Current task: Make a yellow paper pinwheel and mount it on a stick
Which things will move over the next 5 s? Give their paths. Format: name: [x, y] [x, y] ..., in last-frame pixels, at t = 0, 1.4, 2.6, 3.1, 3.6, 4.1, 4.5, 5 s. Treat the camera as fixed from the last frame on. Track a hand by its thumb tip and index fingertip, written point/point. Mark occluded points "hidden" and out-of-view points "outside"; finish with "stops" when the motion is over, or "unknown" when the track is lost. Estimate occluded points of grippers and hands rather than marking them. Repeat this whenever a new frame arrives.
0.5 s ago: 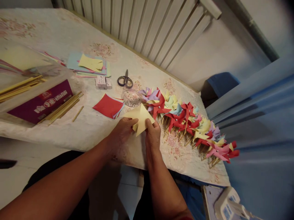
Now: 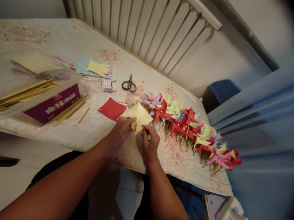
yellow paper pinwheel: [138, 117] [143, 120] [144, 121] [143, 123] [144, 131] [146, 131] [151, 125] [150, 125]
right hand: [145, 131]/[141, 127] [144, 126]/[144, 130] [144, 126]/[145, 131] [157, 124]/[156, 125] [143, 132]/[142, 130] [144, 131]/[143, 128] [149, 127]/[151, 122] [149, 126]/[150, 123]

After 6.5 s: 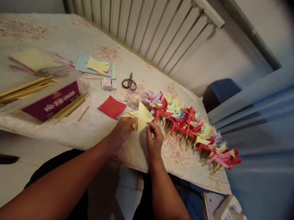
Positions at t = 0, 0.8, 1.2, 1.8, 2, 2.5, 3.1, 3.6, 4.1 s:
yellow paper pinwheel: [141, 117] [144, 119] [145, 120] [145, 119] [146, 119] [145, 120] [145, 120] [145, 129] [144, 131]
left hand: [140, 119]/[140, 120] [143, 123]/[142, 125] [143, 124]/[143, 126] [143, 124]/[140, 128] [144, 124]/[141, 128] [143, 124]/[140, 128] [142, 123]/[142, 125] [144, 131]/[143, 129] [144, 134]/[142, 134]
right hand: [149, 129]/[148, 124] [147, 126]/[146, 130] [146, 127]/[146, 130] [147, 127]/[146, 130] [147, 127]/[146, 130] [146, 127]/[145, 130] [155, 124]/[155, 125] [146, 130]/[144, 128] [143, 132]/[144, 132]

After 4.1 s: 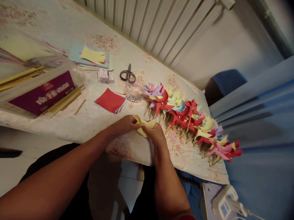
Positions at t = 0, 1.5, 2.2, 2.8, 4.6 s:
yellow paper pinwheel: [144, 125] [144, 118] [144, 119] [144, 119] [140, 115]
left hand: [143, 128]/[141, 127] [144, 119]/[144, 120] [143, 119]/[145, 119] [144, 119]/[145, 119] [140, 116]/[138, 119]
right hand: [142, 126]/[143, 126] [144, 119]/[145, 117] [144, 120]/[144, 118] [143, 120]/[144, 117] [144, 119]/[144, 122]

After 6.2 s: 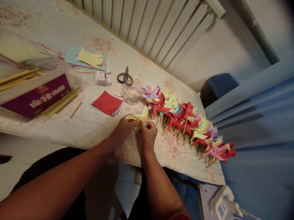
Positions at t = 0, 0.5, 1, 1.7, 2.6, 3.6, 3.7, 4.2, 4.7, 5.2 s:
yellow paper pinwheel: [140, 117] [140, 117] [141, 122] [142, 124] [136, 122] [105, 98] [104, 98] [108, 100] [115, 101] [127, 106]
small metal thumbtack: hidden hidden hidden hidden hidden hidden hidden [129, 89] [134, 127] hidden
left hand: [141, 120]/[138, 122] [140, 120]/[139, 121] [140, 124]/[138, 125] [140, 126]/[139, 128] [134, 123]/[135, 124] [106, 101]/[106, 105] [106, 101]/[106, 104] [109, 102]/[108, 106] [116, 106]/[113, 109] [126, 108]/[126, 111]
right hand: [142, 121]/[142, 126] [143, 121]/[145, 123] [142, 125]/[143, 126] [141, 126]/[139, 125] [148, 122]/[149, 125] [130, 97]/[130, 97] [130, 97]/[130, 97] [132, 89]/[131, 90] [134, 125]/[137, 129] [136, 132]/[133, 134]

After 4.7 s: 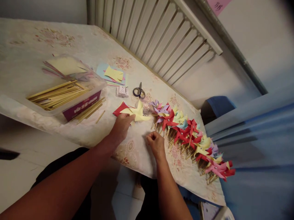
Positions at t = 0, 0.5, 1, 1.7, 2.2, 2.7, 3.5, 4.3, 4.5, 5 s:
yellow paper pinwheel: [136, 113] [145, 118] [149, 121] stops
left hand: [137, 117]/[134, 119] [144, 120]/[143, 122] [149, 122]/[148, 123] [149, 123]/[147, 124] [148, 123]/[147, 124] [148, 123]/[147, 124] [148, 123]/[146, 124] stops
right hand: [147, 135]/[149, 139] [147, 142]/[144, 143] [149, 142]/[146, 143] stops

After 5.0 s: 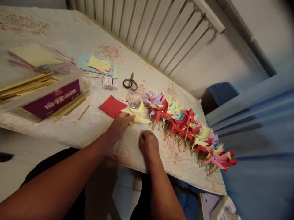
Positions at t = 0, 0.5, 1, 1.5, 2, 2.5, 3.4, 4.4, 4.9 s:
yellow paper pinwheel: [137, 114] [139, 116] [143, 118] [145, 120] [145, 120] [145, 120] [145, 122] stops
small metal thumbtack: hidden [142, 139] [145, 125] [143, 125] [143, 125] [143, 125] [145, 126] [144, 126] hidden
left hand: [136, 117]/[134, 119] [138, 118]/[136, 119] [143, 122]/[138, 125] [144, 123]/[139, 126] [144, 124]/[139, 127] [144, 124]/[139, 127] [141, 125]/[142, 128] [140, 126]/[139, 129] [141, 125]/[139, 129]
right hand: [143, 136]/[141, 137] [144, 138]/[142, 141] [147, 126]/[145, 129] [146, 124]/[144, 128] [146, 125]/[145, 127] [146, 124]/[144, 127] [146, 126]/[144, 128] [145, 126]/[144, 128] [143, 126]/[144, 126]

